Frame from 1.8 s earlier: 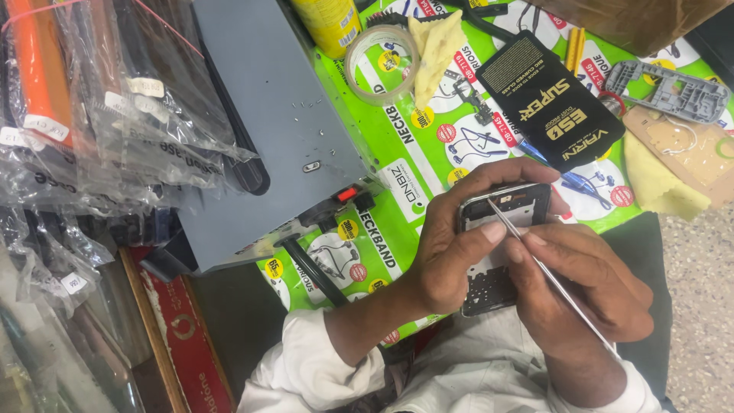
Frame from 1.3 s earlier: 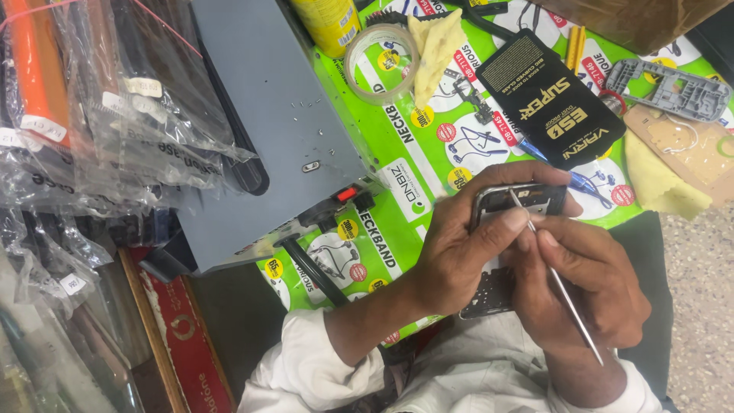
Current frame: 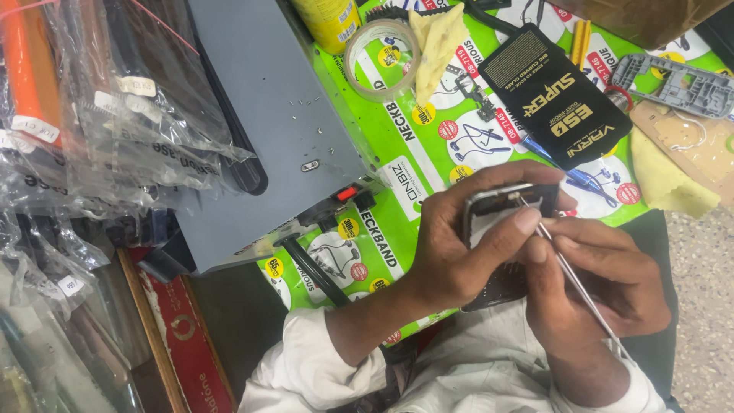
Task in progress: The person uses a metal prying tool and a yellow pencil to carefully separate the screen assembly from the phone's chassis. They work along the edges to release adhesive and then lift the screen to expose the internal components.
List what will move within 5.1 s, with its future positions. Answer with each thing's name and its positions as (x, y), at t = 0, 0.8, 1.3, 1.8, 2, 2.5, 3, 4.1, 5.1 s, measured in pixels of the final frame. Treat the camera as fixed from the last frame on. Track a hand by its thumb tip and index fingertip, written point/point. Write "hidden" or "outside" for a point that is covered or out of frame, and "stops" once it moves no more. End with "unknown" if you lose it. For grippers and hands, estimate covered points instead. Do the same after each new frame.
smartphone chassis: (508, 243) (523, 236) (523, 242) (520, 244) (517, 242) (522, 241) (524, 242) (518, 241) (523, 245)
metal tweezers (prying tool): (570, 275) (579, 280) (585, 287) (585, 285) (582, 283) (583, 288) (585, 287) (590, 283) (588, 290)
left hand: (530, 220)/(542, 191) (541, 232)/(560, 190) (543, 217)/(565, 197) (550, 213)/(570, 194) (555, 210)/(570, 189) (532, 222)/(564, 196) (534, 220)/(564, 198) (553, 216)/(568, 191) (549, 218)/(570, 198)
right hand: (537, 236)/(572, 251) (543, 248)/(579, 265) (541, 246)/(567, 270) (543, 242)/(572, 264) (547, 244)/(575, 264) (546, 248)/(576, 268) (546, 244)/(574, 264) (560, 241)/(583, 262) (552, 246)/(575, 263)

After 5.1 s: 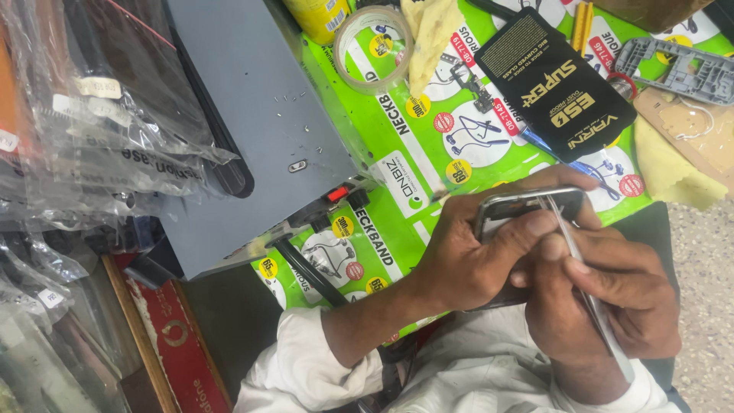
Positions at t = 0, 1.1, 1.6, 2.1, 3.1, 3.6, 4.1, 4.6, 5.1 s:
smartphone chassis: (523, 242) (492, 224) (475, 208) (472, 202) (511, 169) (513, 180) (501, 204) (491, 202) (485, 212)
metal tweezers (prying tool): (591, 289) (645, 253) (562, 154) (503, 159) stops
yellow pencil-like blade tool: (581, 28) (581, 28) (581, 28) (581, 28) (580, 28) (727, 73) (717, 142) (654, 261) (651, 288)
left hand: (550, 215)/(572, 193) (501, 176)/(510, 178) (483, 159)/(484, 158) (494, 152)/(487, 160) (471, 149)/(467, 153) (469, 156)/(463, 162) (458, 165)/(459, 175) (459, 179)/(453, 188) (466, 195)/(452, 204)
right hand: (553, 243)/(577, 260) (616, 209)/(636, 218) (541, 154)/(554, 173) (594, 148)/(589, 139) (576, 54)/(600, 32) outside/(710, 58) outside/(712, 139) (589, 207)/(617, 203) (586, 209)/(598, 212)

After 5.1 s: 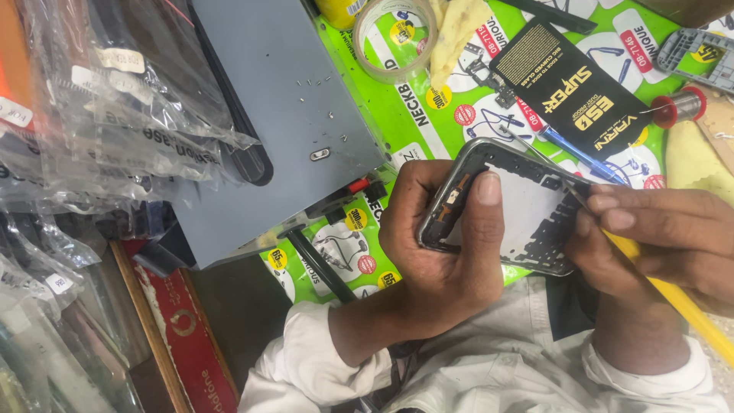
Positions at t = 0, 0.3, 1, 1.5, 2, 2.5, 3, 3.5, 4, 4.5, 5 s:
smartphone chassis: (510, 209) (513, 210) (518, 206) (525, 216) (515, 190) (517, 192) (527, 189) (525, 191) (508, 184) (522, 205) (522, 210)
yellow pencil-like blade tool: (671, 291) (663, 277) (678, 253) (698, 243) (668, 299) (667, 278) (707, 223) (705, 206) (682, 253) (683, 286) (688, 298)
left hand: (491, 190)/(475, 199) (499, 192)/(476, 202) (511, 193)/(483, 195) (512, 203)/(487, 203) (531, 189)/(526, 180) (534, 187)/(525, 182) (541, 193)/(529, 192) (536, 195)/(525, 182) (520, 175)/(511, 172) (544, 202)/(533, 193) (545, 206)/(535, 197)
right hand: (601, 209)/(614, 213) (597, 209)/(623, 240) (591, 189)/(628, 228) (603, 211)/(669, 214) (572, 192)/(599, 192) (575, 200)/(577, 181) (591, 183)/(623, 181) (594, 191)/(624, 188) (585, 194)/(606, 195) (589, 204)/(618, 209) (578, 224)/(606, 214)

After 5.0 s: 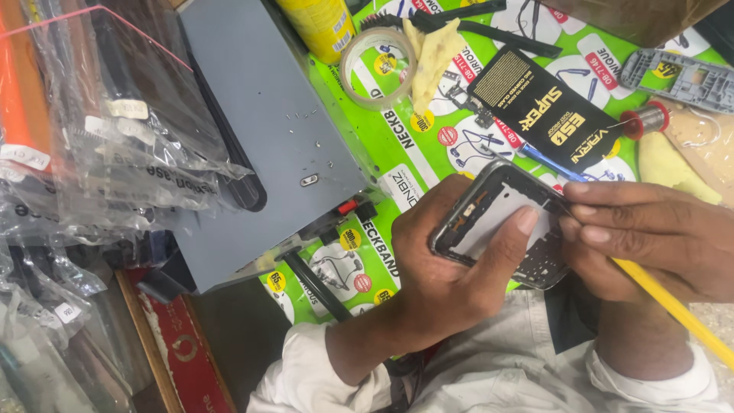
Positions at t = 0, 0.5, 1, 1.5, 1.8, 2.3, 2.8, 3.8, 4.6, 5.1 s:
smartphone chassis: (505, 224) (509, 227) (514, 217) (501, 196) (500, 191) (489, 188) (494, 193) (511, 202) (505, 196) (484, 175)
yellow pencil-like blade tool: (669, 301) (666, 314) (687, 230) (670, 215) (666, 191) (657, 257) (655, 277) (675, 228) (665, 230) (667, 245)
left hand: (525, 219)/(516, 210) (531, 225)/(516, 221) (530, 217)/(513, 217) (516, 198)/(514, 184) (512, 193)/(510, 175) (504, 189)/(502, 171) (511, 189)/(510, 172) (528, 209)/(521, 192) (519, 200)/(518, 177) (482, 172)/(474, 148)
right hand: (566, 234)/(590, 224) (570, 217)/(592, 225) (582, 212)/(608, 207) (572, 192)/(595, 191) (573, 182)/(595, 182) (552, 184)/(577, 196) (557, 195)/(580, 206) (574, 196)/(602, 195) (567, 188)/(594, 187) (569, 179)/(600, 182)

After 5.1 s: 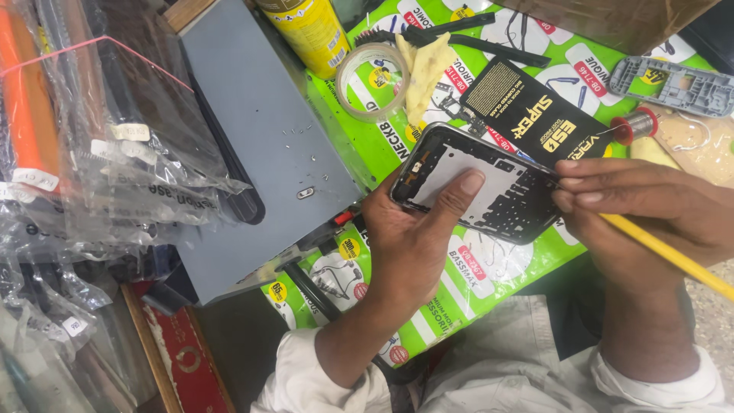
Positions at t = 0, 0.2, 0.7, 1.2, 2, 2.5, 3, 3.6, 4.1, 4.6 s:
smartphone chassis: (477, 184) (475, 184) (476, 186) (478, 186) (482, 199) (469, 197) (469, 212) (511, 255) (489, 221) (492, 220)
yellow pencil-like blade tool: (661, 249) (653, 251) (653, 241) (656, 244) (664, 199) (667, 237) (660, 332) (677, 323) (688, 317) (675, 317)
left hand: (475, 180)/(467, 157) (475, 182)/(467, 159) (476, 184)/(466, 164) (483, 189)/(476, 173) (484, 205)/(479, 185) (467, 202)/(462, 177) (468, 215)/(460, 192) (465, 274)/(463, 254) (480, 228)/(475, 202) (507, 235)/(503, 207)
right hand: (562, 185)/(592, 188) (557, 197)/(583, 190) (552, 185)/(579, 186) (561, 193)/(581, 185) (568, 207)/(591, 204) (550, 212)/(579, 214) (550, 248)/(565, 240) (633, 321)/(664, 324) (583, 254)/(615, 275) (561, 247)/(608, 249)

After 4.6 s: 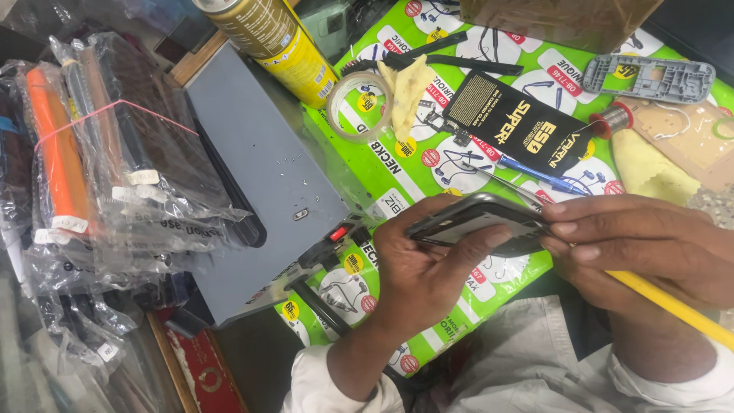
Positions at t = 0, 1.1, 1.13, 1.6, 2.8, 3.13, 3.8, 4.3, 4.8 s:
smartphone chassis: (479, 224) (506, 254) (505, 253) (499, 241) (486, 216) (497, 227) (496, 231) (497, 224) (490, 227)
yellow pencil-like blade tool: (665, 301) (663, 214) (658, 222) (651, 183) (658, 182) (638, 243) (621, 240) (611, 302) (621, 294)
left hand: (495, 236)/(489, 210) (526, 252)/(523, 229) (523, 249)/(522, 224) (522, 242)/(512, 228) (519, 231)/(443, 143) (517, 253)/(464, 145) (513, 259)/(477, 152) (511, 259)/(471, 153) (505, 248)/(471, 154)
right hand: (551, 243)/(592, 240) (566, 202)/(600, 203) (561, 202)/(592, 205) (574, 204)/(590, 196) (595, 193)/(608, 183) (545, 217)/(572, 205) (522, 220)/(545, 206) (518, 228)/(529, 217) (522, 240)/(531, 227)

